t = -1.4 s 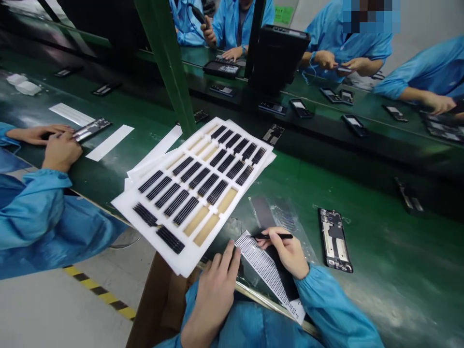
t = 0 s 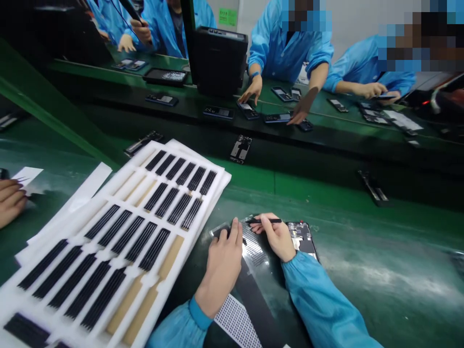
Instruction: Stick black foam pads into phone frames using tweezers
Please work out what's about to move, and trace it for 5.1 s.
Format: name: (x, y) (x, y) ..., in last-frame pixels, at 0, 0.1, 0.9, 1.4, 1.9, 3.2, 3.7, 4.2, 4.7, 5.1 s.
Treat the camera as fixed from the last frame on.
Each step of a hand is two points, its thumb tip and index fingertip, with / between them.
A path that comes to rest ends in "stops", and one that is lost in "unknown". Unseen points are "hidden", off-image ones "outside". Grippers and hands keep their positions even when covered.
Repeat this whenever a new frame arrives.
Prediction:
black tweezers: (264, 221) (264, 222) (267, 223) (311, 307) outside (239, 300) (238, 300) (234, 309) (304, 262) (242, 300)
bunch of small black plastic parts: hidden hidden (231, 236) (245, 319) outside hidden hidden hidden hidden hidden
left hand: (226, 248)/(240, 225) (226, 247)/(239, 225) (234, 239)/(237, 228) (253, 321)/(268, 332) outside outside/(209, 305) outside/(210, 305) outside/(209, 306) outside/(211, 305) outside/(209, 304)
right hand: (262, 216)/(255, 219) (262, 217)/(255, 220) (271, 217)/(259, 217) (309, 298)/(289, 298) outside (233, 300)/(227, 303) (232, 301)/(225, 306) (231, 308)/(215, 295) (294, 258)/(280, 253) (238, 300)/(227, 302)

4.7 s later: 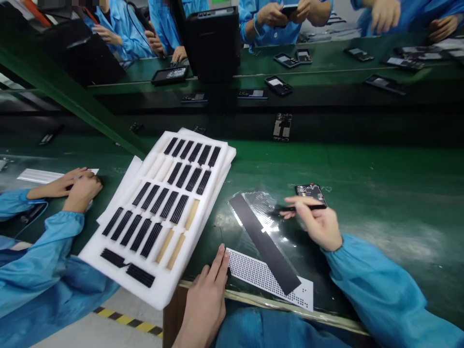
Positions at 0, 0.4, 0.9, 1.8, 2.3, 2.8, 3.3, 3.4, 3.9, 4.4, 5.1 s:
black tweezers: (303, 208) (252, 245) (252, 247) (264, 234) (261, 248) (254, 249) (284, 233) (334, 197) (328, 181) (327, 182) (372, 164)
bunch of small black plastic parts: hidden hidden hidden hidden hidden hidden hidden hidden (288, 231) (275, 230) hidden
left hand: (211, 284)/(229, 253) (210, 284)/(228, 253) (209, 287)/(229, 255) (207, 285)/(229, 254) (204, 293)/(226, 258) (210, 289)/(231, 256) (207, 288)/(227, 255) (211, 278)/(228, 248) (283, 234)/(287, 220) (278, 233)/(279, 227) (311, 242)/(334, 231)
right hand: (292, 205)/(281, 205) (248, 245)/(240, 247) (249, 247)/(241, 249) (264, 227)/(257, 233) (258, 246)/(248, 247) (252, 250)/(243, 249) (283, 224)/(272, 224) (329, 195)/(316, 196) (326, 177)/(314, 185) (328, 177)/(313, 190) (384, 159)/(359, 166)

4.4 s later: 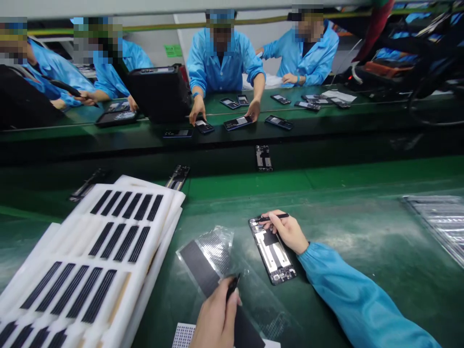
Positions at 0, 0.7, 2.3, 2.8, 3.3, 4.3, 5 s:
black tweezers: (273, 217) (303, 194) (280, 239) hidden hidden (198, 231) (201, 296)
bunch of small black plastic parts: (233, 287) hidden (202, 301) (184, 331) outside hidden (147, 327)
black phone frame: (272, 249) (272, 249) (291, 253) (257, 188) stops
black phone frame: (264, 158) (264, 158) (264, 158) (279, 153) (278, 225) (281, 241) (281, 241)
left hand: (235, 292)/(238, 278) (271, 290)/(290, 270) (213, 289)/(212, 274) unknown
right hand: (271, 214)/(265, 226) (309, 190)/(296, 196) (281, 238)/(283, 237) (269, 147)/(276, 155) (275, 228)/(290, 219) (190, 230)/(197, 233) (193, 290)/(187, 279)

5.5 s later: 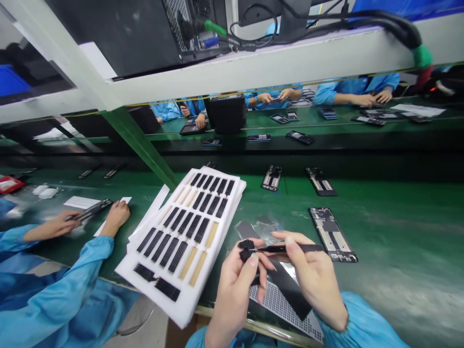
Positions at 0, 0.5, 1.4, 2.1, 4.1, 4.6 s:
black tweezers: (286, 248) (312, 227) (288, 231) (276, 209) hidden (263, 211)
bunch of small black plastic parts: (249, 257) (193, 285) hidden hidden (246, 253) hidden
left hand: (257, 254)/(261, 244) (199, 278)/(199, 261) (228, 322)/(248, 295) (247, 232)/(257, 219) (248, 255)/(251, 240) (235, 257)/(248, 230)
right hand: (286, 240)/(271, 237) (303, 220)/(291, 222) (281, 224)/(283, 233) (272, 202)/(270, 211) unknown

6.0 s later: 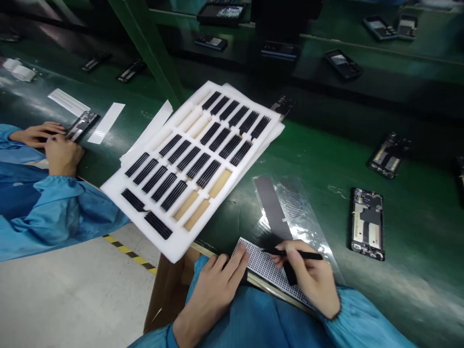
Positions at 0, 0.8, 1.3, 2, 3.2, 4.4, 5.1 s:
black tweezers: (293, 253) (392, 256) (297, 259) (298, 259) (435, 218) (443, 186) (430, 213)
white sheet of small black pads: (274, 272) (254, 248) (245, 241) (249, 234) stops
left hand: (232, 271)/(245, 257) (203, 259)/(224, 232) (226, 265)/(249, 244) (237, 264)/(261, 248) (253, 246)/(255, 227) (354, 244)/(383, 243) (342, 233)/(368, 238)
right hand: (288, 248)/(278, 251) (387, 250)/(367, 244) (295, 251)/(283, 251) (296, 255)/(285, 253) (416, 213)/(392, 206) outside/(421, 182) (431, 190)/(411, 190)

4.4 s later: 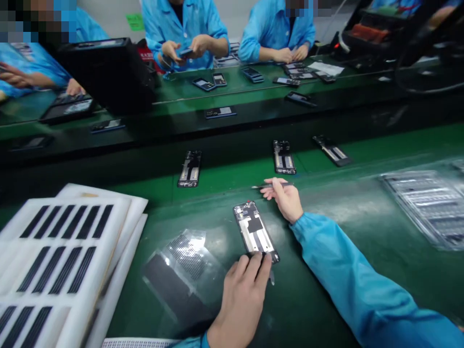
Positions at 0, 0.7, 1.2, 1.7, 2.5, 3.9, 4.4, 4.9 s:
black tweezers: (271, 185) (285, 202) (281, 232) (292, 236) (314, 245) hidden hidden hidden
black phone frame: (255, 231) (255, 231) (255, 231) (255, 231) (251, 229) (272, 170) stops
black phone frame: (283, 157) (283, 157) (283, 157) (283, 157) (283, 157) (297, 145) (258, 198) (267, 212)
left hand: (253, 275)/(269, 256) (247, 264)/(270, 248) (260, 260)/(262, 238) (265, 262)/(271, 245) (271, 257)/(273, 247) unknown
right hand: (274, 180)/(265, 185) (274, 186)/(266, 192) (272, 255)/(278, 242) unknown

